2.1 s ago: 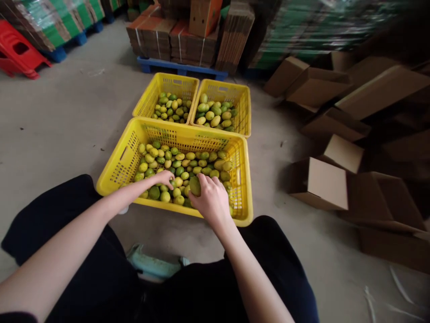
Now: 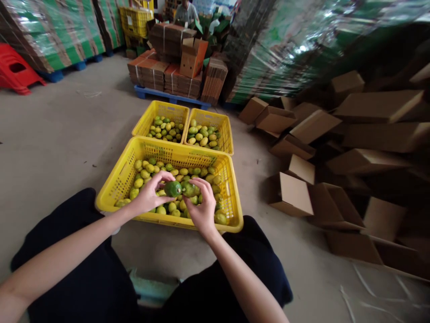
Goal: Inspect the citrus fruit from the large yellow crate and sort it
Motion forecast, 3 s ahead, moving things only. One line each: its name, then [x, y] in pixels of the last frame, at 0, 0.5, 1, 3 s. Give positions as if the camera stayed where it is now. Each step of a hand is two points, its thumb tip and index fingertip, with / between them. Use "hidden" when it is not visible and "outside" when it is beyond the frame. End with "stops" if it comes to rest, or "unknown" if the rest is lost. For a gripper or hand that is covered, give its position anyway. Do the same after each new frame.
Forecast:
dark green citrus fruit: [173, 188] [176, 182] [167, 176] [177, 165]
light green citrus fruit: [189, 188] [190, 189] [197, 194] [193, 172]
left hand: [176, 196]/[173, 181] [176, 190]/[176, 175] [172, 163]/[173, 172] [174, 171]/[174, 157]
right hand: [189, 194]/[189, 181] [191, 185]/[192, 183] [198, 176]/[192, 185] [187, 177]/[199, 166]

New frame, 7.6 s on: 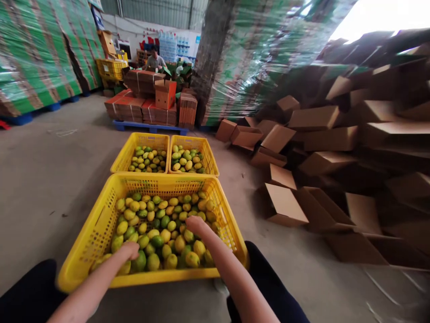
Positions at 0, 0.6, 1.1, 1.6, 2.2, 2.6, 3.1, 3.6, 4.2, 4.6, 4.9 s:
yellow lemon: hidden hidden hidden hidden hidden [172, 210] [171, 176] [157, 219] [155, 209] [157, 209] [158, 214]
yellow-green lemon: hidden hidden hidden hidden hidden [177, 229] [187, 183] [187, 212] [178, 207] [179, 213] [177, 216]
left hand: [141, 258]/[140, 259] [160, 208]/[162, 205] [158, 215]/[162, 212] [168, 211]/[169, 211] [170, 214]/[169, 209] [170, 214]/[169, 209] [173, 182]/[167, 173] [161, 237]/[158, 208] [152, 216]/[158, 201] [151, 207]/[156, 201] [162, 205]/[164, 207]

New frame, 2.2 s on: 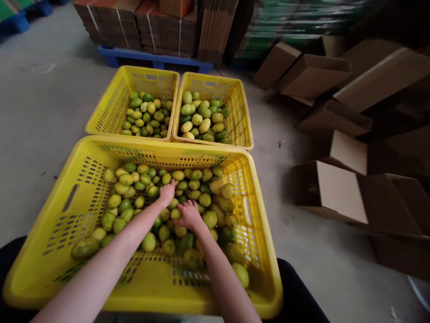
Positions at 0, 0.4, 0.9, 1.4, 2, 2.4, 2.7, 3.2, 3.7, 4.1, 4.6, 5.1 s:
yellow lemon: hidden [175, 185] [154, 164] outside outside [91, 274] [112, 259] [99, 276] [116, 283] outside outside outside
yellow-green lemon: hidden [178, 211] [189, 184] hidden outside outside [139, 315] [104, 290] [77, 271] [59, 258] [92, 215] [41, 291]
left hand: [172, 189]/[172, 182] [172, 190]/[172, 184] [153, 183]/[149, 154] outside unknown
right hand: [173, 222]/[176, 209] [173, 218]/[176, 207] [191, 183]/[182, 174] unknown

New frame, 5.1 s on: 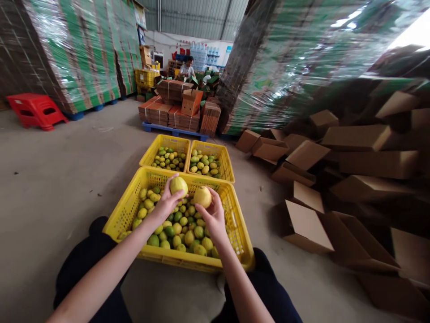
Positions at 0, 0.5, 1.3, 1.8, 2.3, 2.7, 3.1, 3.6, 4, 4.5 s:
yellow lemon: [202, 197] [205, 202] [201, 198] [200, 207] [197, 207] [202, 200] [200, 199] [195, 201] [192, 213] [197, 210]
yellow-green lemon: [179, 187] [184, 196] [180, 190] [174, 194] [173, 199] [182, 198] [183, 196] [176, 198] [170, 200] [174, 202]
left hand: [182, 188]/[178, 176] [191, 211]/[185, 188] [181, 195]/[180, 177] [174, 185]/[180, 188] [172, 192]/[180, 191] [183, 194]/[180, 188] [187, 208]/[185, 189] [179, 193]/[178, 187] [172, 189]/[174, 193] [177, 187]/[179, 190]
right hand: [197, 204]/[205, 190] [197, 208]/[208, 194] [196, 205]/[209, 192] [202, 192]/[196, 195] [200, 193]/[193, 197] [201, 197]/[201, 195] [194, 207]/[209, 188] [189, 209]/[194, 192] [198, 200]/[191, 204] [207, 190]/[192, 198]

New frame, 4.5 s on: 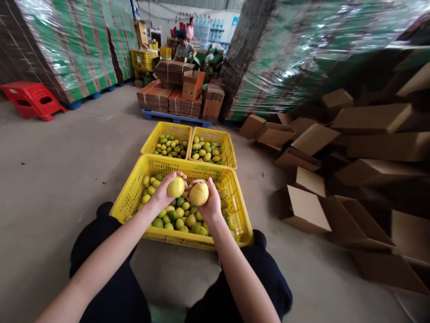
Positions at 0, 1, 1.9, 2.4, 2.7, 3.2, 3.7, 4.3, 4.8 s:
yellow lemon: [199, 194] [200, 189] [197, 195] [198, 193] [202, 191] [199, 193] [201, 194] [198, 194] [238, 195]
yellow-green lemon: [176, 187] [174, 182] [179, 193] [178, 191] [173, 186] [175, 184] [175, 190] [177, 190] [166, 194]
left hand: [178, 172]/[181, 175] [170, 166]/[177, 170] [177, 175]/[182, 176] [172, 181]/[179, 174] [169, 179]/[173, 171] [171, 178]/[177, 171] [174, 179]/[174, 176] [175, 182]/[179, 174] [171, 194]/[172, 187]
right hand: [209, 174]/[194, 183] [205, 177]/[198, 173] [202, 184]/[200, 182] [208, 187]/[204, 180] [210, 182]/[208, 179] [208, 183]/[205, 179] [209, 181]/[207, 182] [204, 182]/[201, 180] [244, 187]/[241, 179]

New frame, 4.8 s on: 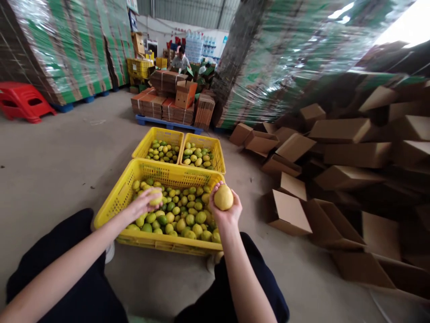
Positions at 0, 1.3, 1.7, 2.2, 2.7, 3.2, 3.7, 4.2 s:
yellow lemon: [223, 197] [185, 201] hidden hidden hidden hidden hidden hidden
left hand: [159, 197]/[161, 190] [142, 219]/[141, 225] [140, 218]/[140, 223] [142, 218]/[141, 221] [143, 218]/[142, 221] [141, 220]/[140, 226] [141, 223]/[140, 230] [141, 223]/[141, 228]
right hand: [228, 189]/[225, 182] [181, 194]/[176, 196] [160, 316]/[156, 300] outside outside [182, 278]/[180, 271] [195, 211]/[195, 209] [203, 217]/[200, 216]

